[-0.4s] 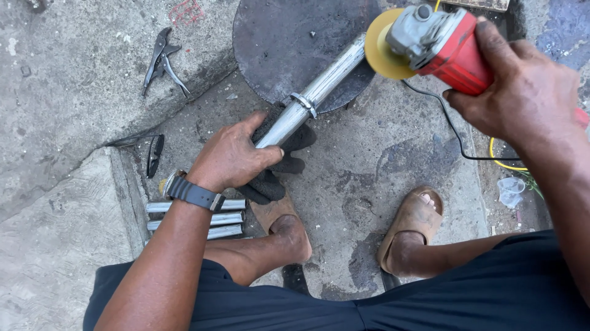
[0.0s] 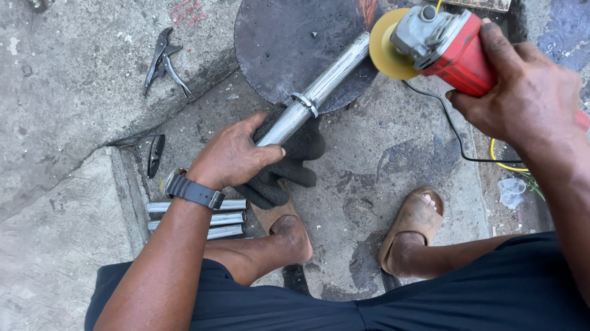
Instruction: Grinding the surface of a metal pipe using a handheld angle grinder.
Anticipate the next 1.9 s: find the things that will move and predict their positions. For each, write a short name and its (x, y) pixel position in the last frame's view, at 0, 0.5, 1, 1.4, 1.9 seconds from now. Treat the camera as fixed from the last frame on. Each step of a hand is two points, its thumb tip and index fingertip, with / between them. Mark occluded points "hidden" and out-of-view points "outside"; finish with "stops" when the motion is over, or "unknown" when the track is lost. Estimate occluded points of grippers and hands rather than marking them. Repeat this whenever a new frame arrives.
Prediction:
red angle grinder with yellow disc: (453, 50) (447, 53) (454, 48) (433, 62) (415, 71)
black work glove: (284, 160) (286, 151) (287, 142) (281, 158) (280, 150)
left hand: (280, 152)/(266, 112) (281, 153)/(268, 115) (277, 157)/(270, 125) (281, 154)/(264, 110) (273, 153)/(266, 109)
right hand: (455, 97)/(486, 22) (449, 100)/(480, 24) (454, 96)/(486, 20) (439, 101)/(464, 29) (429, 111)/(445, 40)

